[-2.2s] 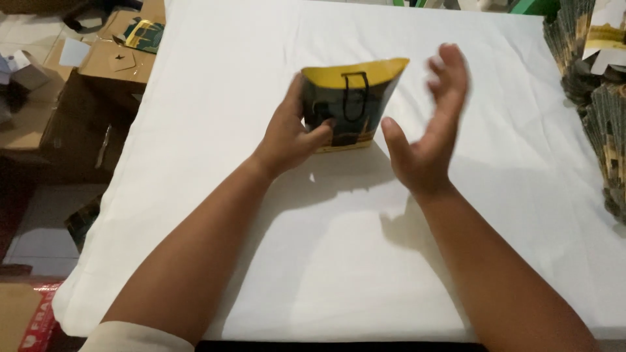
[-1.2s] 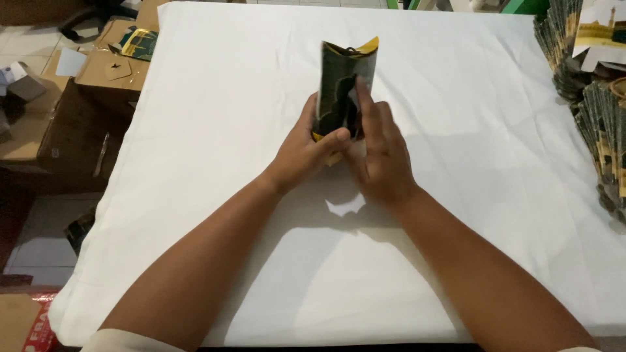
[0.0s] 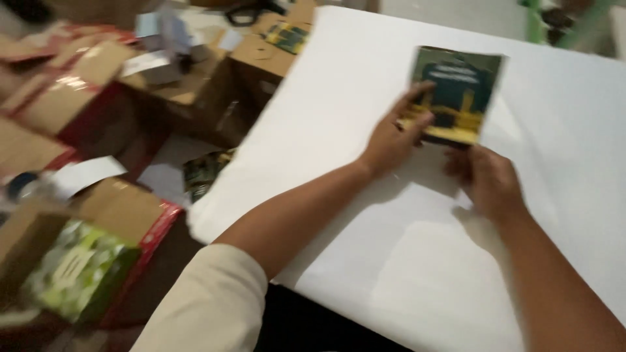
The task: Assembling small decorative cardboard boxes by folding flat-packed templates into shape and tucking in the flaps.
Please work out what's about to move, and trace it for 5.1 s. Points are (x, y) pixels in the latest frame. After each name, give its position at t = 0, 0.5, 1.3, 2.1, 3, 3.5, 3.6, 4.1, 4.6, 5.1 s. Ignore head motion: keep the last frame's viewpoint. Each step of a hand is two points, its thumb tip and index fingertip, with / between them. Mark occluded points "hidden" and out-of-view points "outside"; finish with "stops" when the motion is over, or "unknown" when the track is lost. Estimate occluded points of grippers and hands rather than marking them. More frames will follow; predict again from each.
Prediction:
green and gold cardboard gift box: (453, 97) (195, 112) hidden hidden hidden hidden hidden hidden hidden hidden
green and gold cardboard gift box: hidden hidden hidden outside outside (451, 143) (454, 144) (444, 151) (468, 108) (470, 112)
left hand: (428, 117)/(429, 87) (185, 125)/(168, 101) (237, 95)/(234, 89) (447, 154)/(451, 134) (449, 127)/(453, 124) (445, 121)/(446, 124) (445, 122)/(448, 124) (414, 96)/(432, 94) (440, 108)/(447, 94) (443, 109)/(449, 93)
right hand: (475, 146)/(454, 155) (449, 183)/(448, 162) (446, 182)/(443, 156) outside outside (476, 137)/(483, 122) (479, 137)/(485, 123) (485, 136)/(486, 135) (473, 130)/(474, 133) (466, 140)/(471, 140)

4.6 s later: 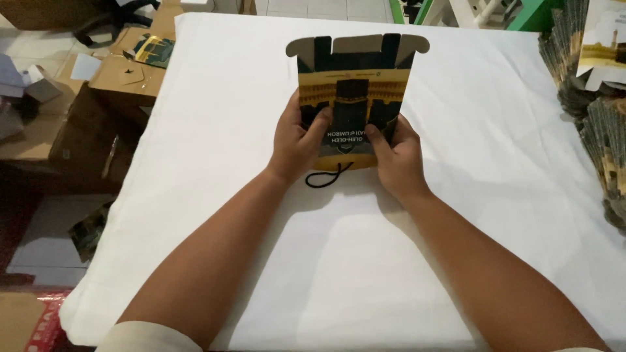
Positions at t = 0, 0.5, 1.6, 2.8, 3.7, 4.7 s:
green and gold cardboard gift box: (352, 103) (355, 107) (355, 123) (376, 125) (374, 130) (373, 138)
left hand: (326, 108)/(328, 93) (328, 110)/(329, 92) (354, 151)/(347, 79) (348, 129)/(369, 116) (334, 116)/(350, 114) (366, 180)/(361, 130)
right hand: (363, 123)/(366, 125) (360, 133)/(365, 132) (353, 156)/(360, 86) (391, 131)/(393, 105) (417, 123)/(412, 109) (385, 156)/(400, 130)

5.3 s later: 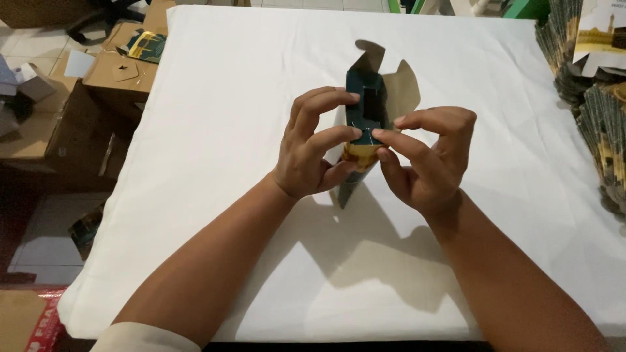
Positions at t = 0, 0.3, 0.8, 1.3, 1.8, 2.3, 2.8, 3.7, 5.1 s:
green and gold cardboard gift box: (370, 127) (369, 120) (368, 118) (366, 118) (380, 100) (378, 108) (371, 108) (365, 108) (383, 109)
left hand: (359, 167)/(358, 133) (356, 161)/(362, 135) (347, 146)/(355, 135) (328, 155)/(311, 83) (351, 134)/(358, 84) (379, 158)/(380, 115) (374, 148)/(357, 115) (348, 134)/(354, 130) (345, 128)/(352, 110)
right hand: (381, 147)/(375, 132) (376, 141)/(364, 137) (380, 139)/(384, 137) (368, 168)/(395, 123) (403, 103)/(404, 82) (383, 152)/(389, 122) (391, 136)/(405, 125) (383, 131)/(367, 127) (370, 118)/(374, 118)

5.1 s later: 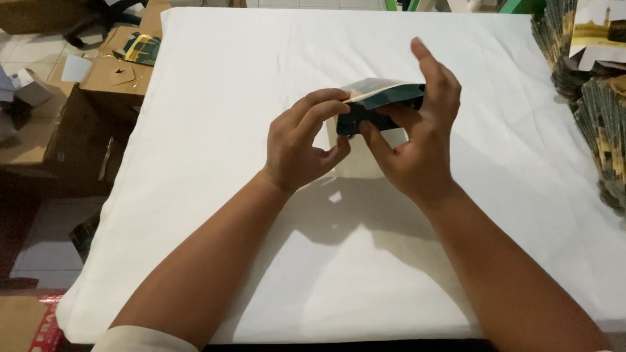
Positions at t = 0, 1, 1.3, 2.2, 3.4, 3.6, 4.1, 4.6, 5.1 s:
green and gold cardboard gift box: (377, 108) (381, 109) (379, 110) (380, 111) (379, 110) (378, 112) (373, 110) (371, 112) (360, 109)
left hand: (340, 128)/(345, 110) (354, 129)/(357, 103) (352, 127)/(356, 102) (351, 126)/(354, 102) (352, 126)/(357, 102) (354, 128)/(361, 106) (346, 120)/(350, 98) (344, 133)/(337, 110) (324, 117)/(328, 94)
right hand: (364, 117)/(368, 117) (374, 114)/(383, 111) (375, 114)/(382, 118) (374, 129)/(382, 120) (371, 129)/(382, 123) (369, 129)/(378, 129) (357, 126)/(367, 98) (361, 132)/(354, 116) (401, 121)/(396, 89)

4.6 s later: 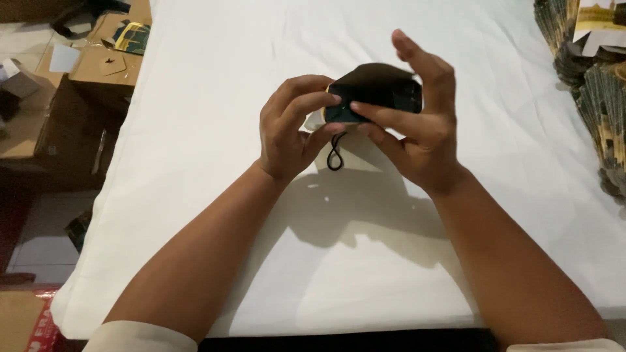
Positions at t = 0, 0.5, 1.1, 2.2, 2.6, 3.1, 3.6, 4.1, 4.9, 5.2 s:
green and gold cardboard gift box: (370, 100) (358, 96) (363, 97) (362, 109) (354, 101) (352, 98) (362, 83) (357, 92) (355, 90) (347, 100)
left hand: (342, 122)/(334, 98) (320, 106)/(324, 81) (327, 124)/(347, 72) (362, 121)/(368, 111) (350, 112)/(355, 114) (347, 111)/(349, 117) (336, 84)/(331, 56) (333, 99)/(328, 81) (325, 91)/(310, 64) (371, 159)/(345, 83)
right hand: (360, 121)/(352, 104) (400, 108)/(396, 75) (397, 105)/(397, 84) (377, 105)/(382, 107) (361, 129)/(371, 102) (362, 119)/(360, 105) (392, 93)/(398, 67) (385, 102)/(387, 81) (371, 112)/(407, 70) (382, 125)/(367, 90)

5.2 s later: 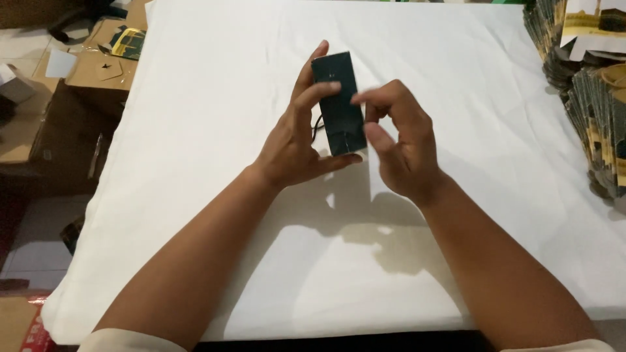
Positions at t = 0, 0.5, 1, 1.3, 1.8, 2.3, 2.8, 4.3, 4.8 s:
green and gold cardboard gift box: (338, 105) (368, 133) (340, 95) (343, 103) (354, 115) (354, 116) (355, 118) (346, 91) (353, 104)
left hand: (363, 163)/(336, 88) (378, 177)/(375, 138) (356, 143)/(338, 86) (360, 155)/(334, 97) (364, 160)/(342, 122) (364, 164)/(341, 121) (367, 165)/(347, 125) (328, 106)/(315, 71) (330, 113)/(329, 87)
right hand: (372, 129)/(358, 95) (408, 98)/(410, 100) (359, 116)/(363, 70) (365, 127)/(366, 69) (368, 114)/(382, 100) (371, 107)/(383, 96) (377, 101)/(381, 95) (369, 108)/(390, 74) (384, 122)/(383, 88)

